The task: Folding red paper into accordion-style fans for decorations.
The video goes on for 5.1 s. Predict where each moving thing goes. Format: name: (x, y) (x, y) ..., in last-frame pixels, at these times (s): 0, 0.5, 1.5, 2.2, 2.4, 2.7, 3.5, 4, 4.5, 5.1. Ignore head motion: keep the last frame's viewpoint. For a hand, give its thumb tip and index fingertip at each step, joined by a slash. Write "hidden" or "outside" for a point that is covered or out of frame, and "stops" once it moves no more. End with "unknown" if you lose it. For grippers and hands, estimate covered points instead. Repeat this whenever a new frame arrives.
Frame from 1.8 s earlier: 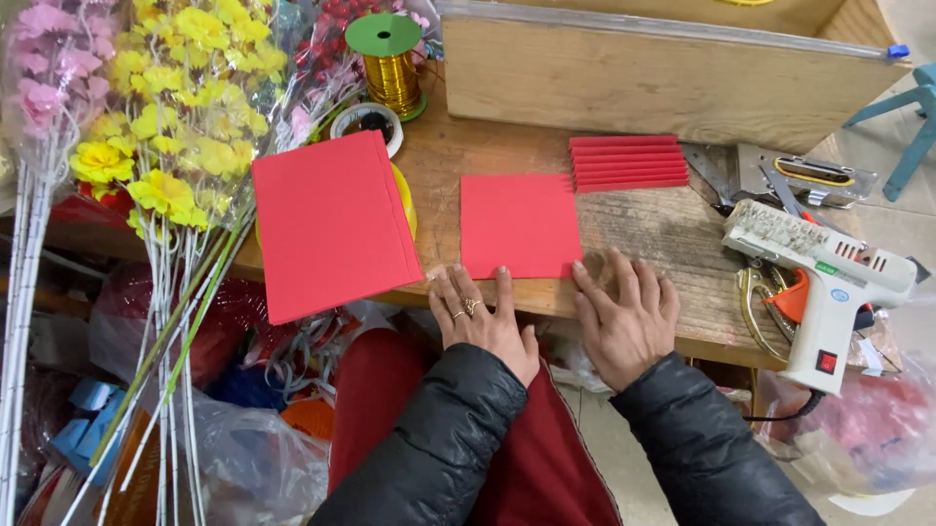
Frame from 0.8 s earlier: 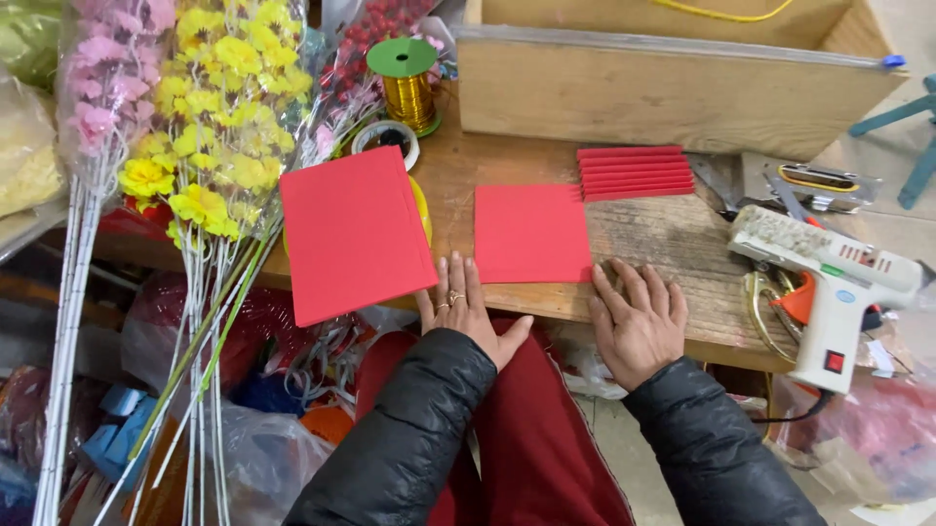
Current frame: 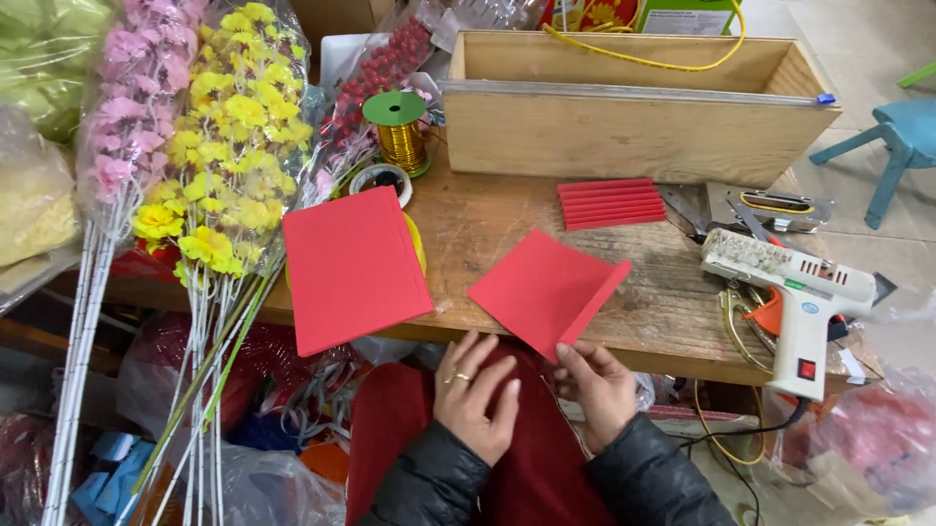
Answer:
red paper sheet: (548, 292) (529, 272) (527, 276) (529, 276) (528, 278) (529, 279) (531, 283) stops
left hand: (515, 381)/(515, 362) (526, 328)/(526, 295) (522, 316)/(517, 309) (522, 318)/(515, 316) (517, 305)/(512, 305) (513, 313)/(511, 307) (512, 319)/(508, 316) (512, 319)/(507, 319) (516, 327)/(508, 321) (533, 319)/(549, 317)
right hand: (563, 347)/(569, 350) (578, 314)/(572, 309) (567, 311)/(568, 303) (572, 308)/(571, 302) (570, 313)/(571, 304) (569, 316)/(570, 308) (568, 322)/(570, 318) (569, 329)/(570, 323) (574, 328)/(570, 318) (581, 331)/(578, 323)

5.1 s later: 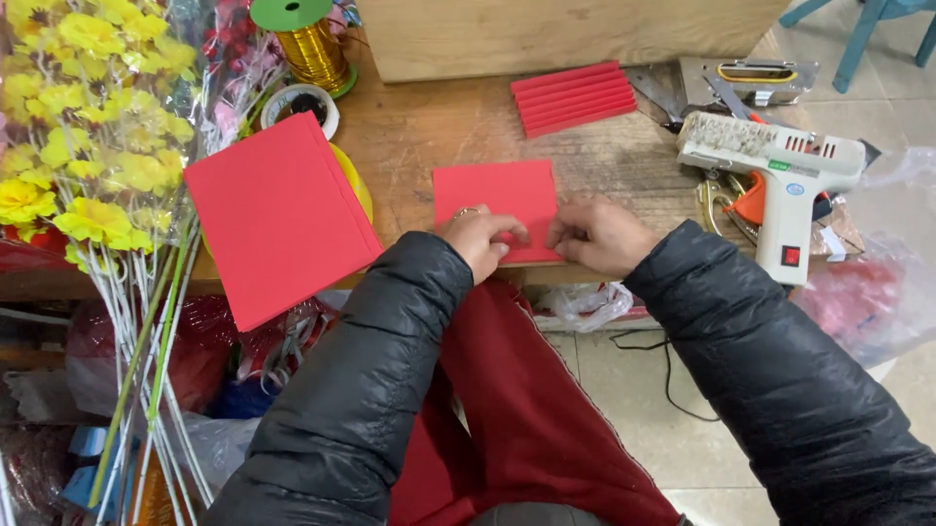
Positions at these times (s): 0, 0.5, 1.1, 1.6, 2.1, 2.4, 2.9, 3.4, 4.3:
red paper sheet: (497, 210) (496, 210) (494, 215) (490, 213) (480, 210) (479, 192) (475, 178) stops
left hand: (503, 246)/(520, 241) (505, 250)/(520, 241) (444, 266)/(458, 251) (428, 273)/(443, 253) (454, 243)/(469, 224) (451, 233)/(466, 204) (456, 207)/(463, 189) (453, 213)/(463, 191) (461, 236)/(460, 193)
right hand: (556, 251)/(552, 243) (558, 258)/(549, 253) (519, 290)/(513, 256) (505, 279)/(499, 254) (509, 275)/(471, 261) (501, 241)/(473, 235) (477, 231)/(466, 225) (478, 235)/(470, 228) (522, 232)/(510, 206)

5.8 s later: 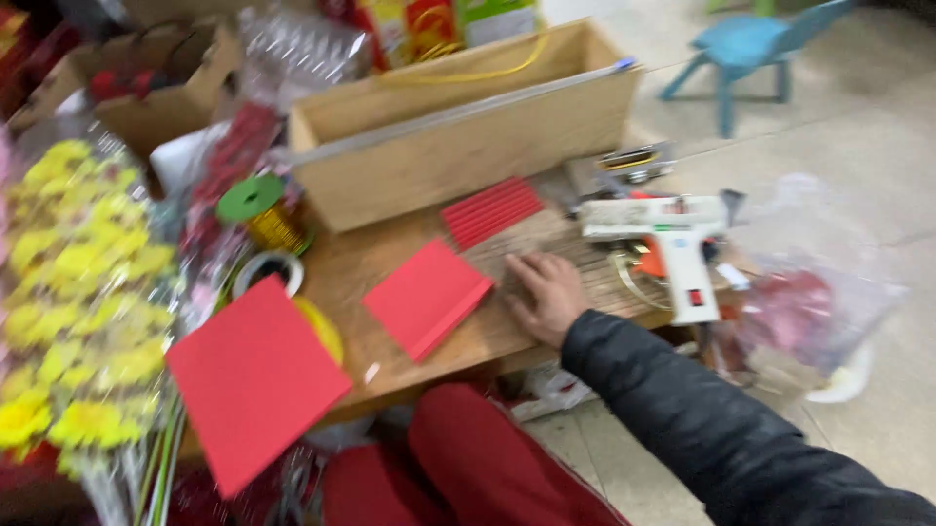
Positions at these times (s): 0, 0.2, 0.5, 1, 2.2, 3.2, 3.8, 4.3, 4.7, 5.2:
red paper sheet: (429, 300) (429, 300) (429, 304) (420, 281) (436, 301) stops
right hand: (512, 298)/(510, 259) (515, 299)/(513, 266) (441, 384)/(419, 330) (444, 276)/(426, 252) (466, 316)/(462, 306) (473, 319)/(469, 311) (425, 351)/(419, 345) (425, 356)/(421, 348) (426, 356)/(422, 350) (420, 368)/(418, 359)

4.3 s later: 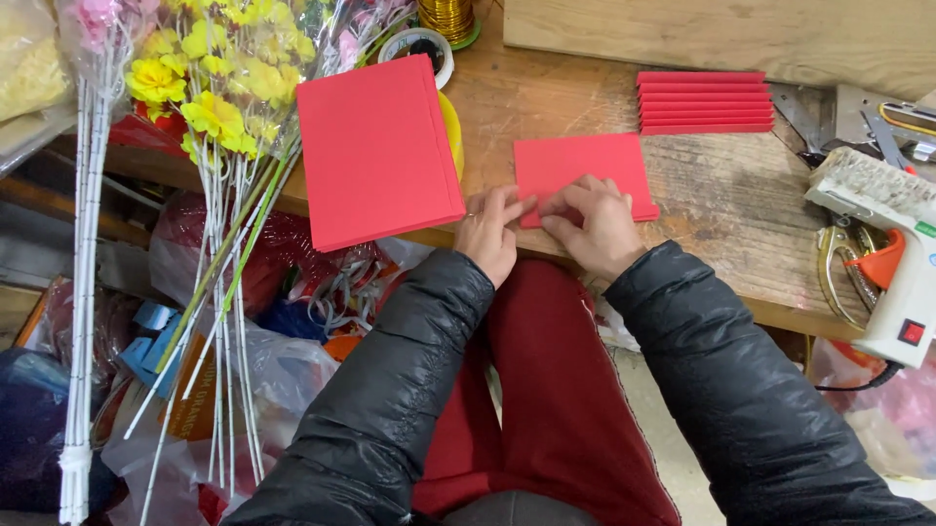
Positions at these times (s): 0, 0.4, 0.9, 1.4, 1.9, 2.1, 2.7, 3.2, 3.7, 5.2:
red paper sheet: (584, 175) (584, 175) (585, 176) (586, 177) (587, 180) (585, 176) (586, 189) (615, 210) (641, 194) (601, 194)
left hand: (505, 230)/(522, 194) (512, 227)/(522, 196) (531, 217)/(527, 202) (530, 219)/(529, 202) (562, 222)/(566, 201) (668, 256)/(641, 204) (547, 255)/(532, 221) (598, 277)/(588, 256) (643, 235)/(640, 185) (578, 231)/(575, 222)
right hand: (545, 221)/(545, 211) (545, 222)/(546, 214) (541, 230)/(541, 220) (582, 238)/(579, 216) (661, 235)/(656, 208) (657, 244)/(651, 210) (645, 268)/(664, 230) (637, 259)/(638, 249) (702, 216)/(706, 194) (627, 226)/(633, 216)

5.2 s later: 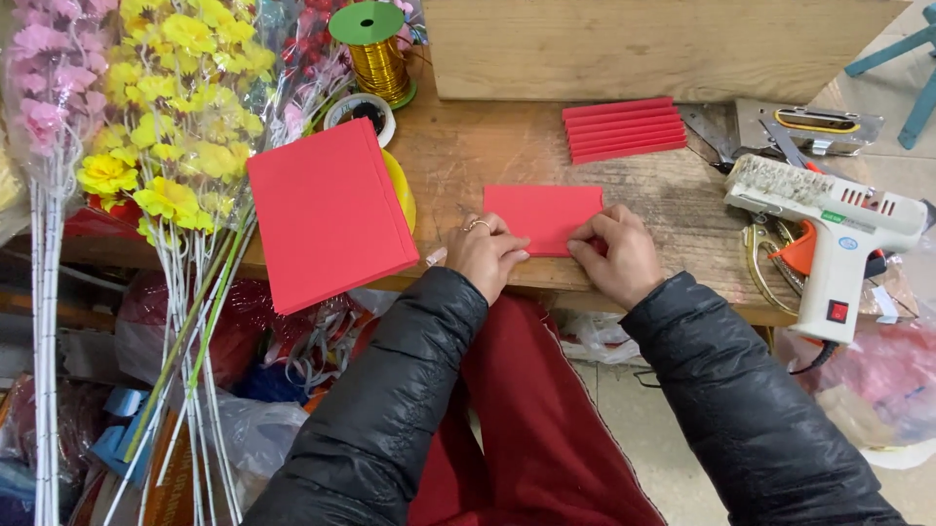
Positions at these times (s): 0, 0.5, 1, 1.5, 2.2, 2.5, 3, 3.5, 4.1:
red paper sheet: (544, 221) (543, 220) (542, 219) (542, 219) (544, 223) (565, 262) (530, 211) (531, 232) (531, 230)
left hand: (529, 257)/(525, 249) (543, 292)/(544, 246) (539, 300)/(543, 248) (587, 323)/(584, 248) (499, 302)/(485, 248) (554, 339)/(553, 321) (527, 258)/(517, 212) (531, 254)/(533, 247) (528, 256)/(526, 247)
right hand: (572, 246)/(576, 237) (587, 250)/(577, 240) (560, 280)/(557, 245) (605, 279)/(597, 251) (609, 289)/(604, 245) (578, 319)/(572, 322) (592, 236)/(587, 219) (562, 254)/(559, 243) (565, 251)/(568, 240)

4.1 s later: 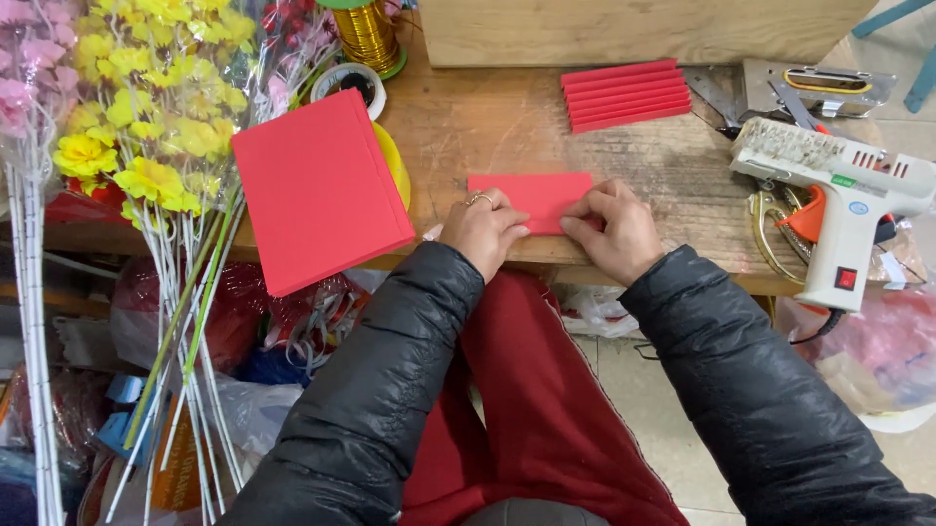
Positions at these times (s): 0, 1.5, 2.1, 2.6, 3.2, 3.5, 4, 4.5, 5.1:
red paper sheet: (531, 203) (529, 203) (529, 205) (583, 268) (534, 213) (536, 212) stops
left hand: (528, 231)/(526, 221) (573, 296)/(562, 218) (513, 289)/(478, 220) (569, 328)/(543, 296) (522, 232)/(536, 210) (517, 249)/(519, 223) (521, 226)/(519, 213) (521, 230)/(516, 217) (530, 248)/(527, 220)
right hand: (566, 223)/(569, 212) (597, 253)/(587, 223) (601, 258)/(593, 223) (576, 270)/(574, 281) (570, 231)/(558, 196) (569, 237)/(566, 225) (567, 210)/(570, 203) (567, 215)/(573, 206) (542, 248)/(540, 214)

